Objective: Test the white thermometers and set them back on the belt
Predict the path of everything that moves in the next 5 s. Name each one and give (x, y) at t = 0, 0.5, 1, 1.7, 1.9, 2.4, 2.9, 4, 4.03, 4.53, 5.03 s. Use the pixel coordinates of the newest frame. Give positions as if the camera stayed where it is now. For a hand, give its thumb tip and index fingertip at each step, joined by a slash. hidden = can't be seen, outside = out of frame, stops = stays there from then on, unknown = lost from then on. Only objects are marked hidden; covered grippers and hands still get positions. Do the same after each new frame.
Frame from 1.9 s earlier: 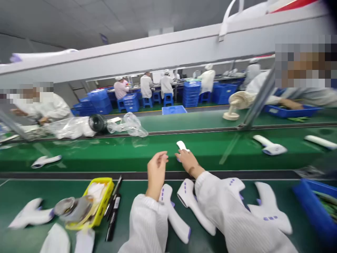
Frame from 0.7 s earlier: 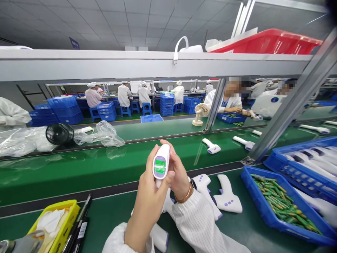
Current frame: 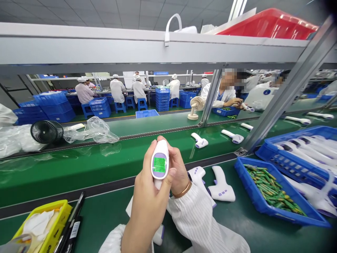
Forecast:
white and purple thermometer: (160, 161) (159, 160) (147, 154) (99, 169) (110, 168) (118, 165) (134, 156) (7, 191) stops
white and purple thermometer: (200, 141) (200, 141) (200, 141) (200, 141) (200, 141) (164, 146) (171, 155) (161, 158) (161, 158) (160, 157) (157, 156)
left hand: (172, 165)/(158, 142) (169, 164)/(154, 142) (148, 155)/(139, 143) (86, 166)/(93, 155) (92, 165)/(91, 154) (99, 161)/(97, 153) (139, 156)/(128, 144) (171, 162)/(161, 140) (171, 162)/(160, 140) (170, 161)/(160, 141) (168, 159)/(154, 141)
right hand: (166, 145)/(160, 141) (164, 150)/(158, 140) (152, 152)/(152, 134) (118, 186)/(124, 181) (135, 159)/(130, 158) (162, 142)/(163, 140) (176, 137)/(171, 139) (168, 144)/(166, 140) (168, 143)/(165, 139) (167, 143)/(164, 140) (165, 150)/(162, 138)

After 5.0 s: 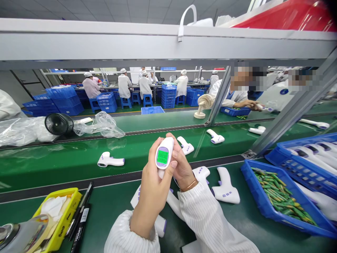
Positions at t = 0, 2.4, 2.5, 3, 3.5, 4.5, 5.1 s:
white and purple thermometer: (164, 155) (107, 166) (115, 164) (27, 175) stops
white and purple thermometer: (185, 146) (185, 146) (185, 146) (175, 140) hidden hidden hidden
left hand: (174, 158)/(161, 139) (97, 177)/(77, 156) (111, 172)/(101, 154) (139, 160)/(135, 154) (169, 172)/(159, 146) (179, 184)/(160, 147) (176, 180)/(156, 146)

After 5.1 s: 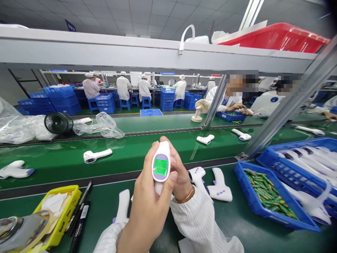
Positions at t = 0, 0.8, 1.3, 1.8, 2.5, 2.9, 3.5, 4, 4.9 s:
white and purple thermometer: hidden (36, 252) hidden hidden (5, 236) (96, 173) (111, 157) (26, 166) (26, 166)
white and purple thermometer: (205, 140) (205, 140) (205, 140) (205, 140) (205, 140) (205, 140) (163, 142) (141, 163) (142, 170)
left hand: (176, 173)/(158, 144) (58, 176)/(77, 165) unknown

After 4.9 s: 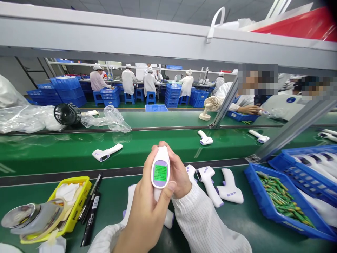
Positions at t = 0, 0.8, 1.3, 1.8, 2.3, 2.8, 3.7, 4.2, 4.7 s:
white and purple thermometer: (161, 169) (156, 167) hidden (67, 181) (50, 178) (73, 173) (132, 154) stops
white and purple thermometer: (205, 138) (205, 138) (205, 138) (205, 138) (205, 138) (149, 143) (172, 159) (164, 163) (162, 166)
left hand: (172, 180)/(159, 154) (165, 175)/(154, 148) (121, 154)/(124, 146) (100, 160)/(108, 154) (86, 158)/(88, 151) (91, 156)/(92, 149) (143, 155)/(140, 148) (166, 168)/(158, 147) (168, 172)/(160, 148)
right hand: (167, 151)/(163, 149) (165, 161)/(158, 145) (136, 183)/(133, 159) (132, 186)/(124, 188) (162, 147)/(156, 146) (162, 137)/(160, 135) (171, 142)/(167, 141) (168, 146)/(160, 142) (168, 150)/(162, 145)

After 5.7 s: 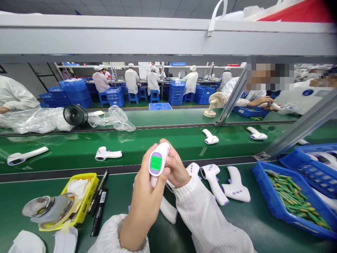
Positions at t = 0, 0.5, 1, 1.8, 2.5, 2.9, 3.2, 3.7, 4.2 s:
white and purple thermometer: (158, 160) (128, 163) (117, 164) (113, 161) (139, 151) (132, 151) (78, 155) stops
white and purple thermometer: (210, 137) (210, 137) (210, 137) (187, 134) (178, 158) (164, 156) (159, 161) (159, 163) (159, 164)
right hand: (165, 156)/(161, 142) (133, 188)/(126, 170) (133, 179)/(129, 181) (179, 141)/(177, 142) (184, 140)/(181, 144) (170, 143)/(168, 141) (173, 144)/(162, 144) (170, 148)/(163, 143) (169, 150)/(164, 145)

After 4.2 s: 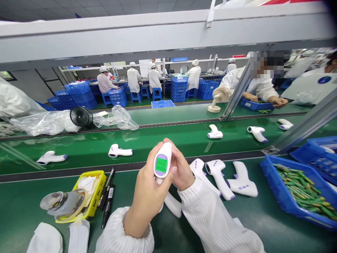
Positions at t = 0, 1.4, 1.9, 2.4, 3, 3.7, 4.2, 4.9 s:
white and purple thermometer: (163, 161) (126, 161) (114, 163) (115, 161) (129, 160) (143, 149) (140, 147) (140, 147)
white and purple thermometer: (214, 132) (214, 132) (214, 132) (214, 132) (154, 145) (175, 150) (169, 153) (163, 158)
right hand: (171, 146)/(166, 141) (135, 188)/(125, 173) (138, 174)/(140, 174) (175, 139)/(169, 138) (170, 130)/(165, 133) (178, 137)/(177, 135) (176, 139)/(168, 136) (171, 145)/(166, 142)

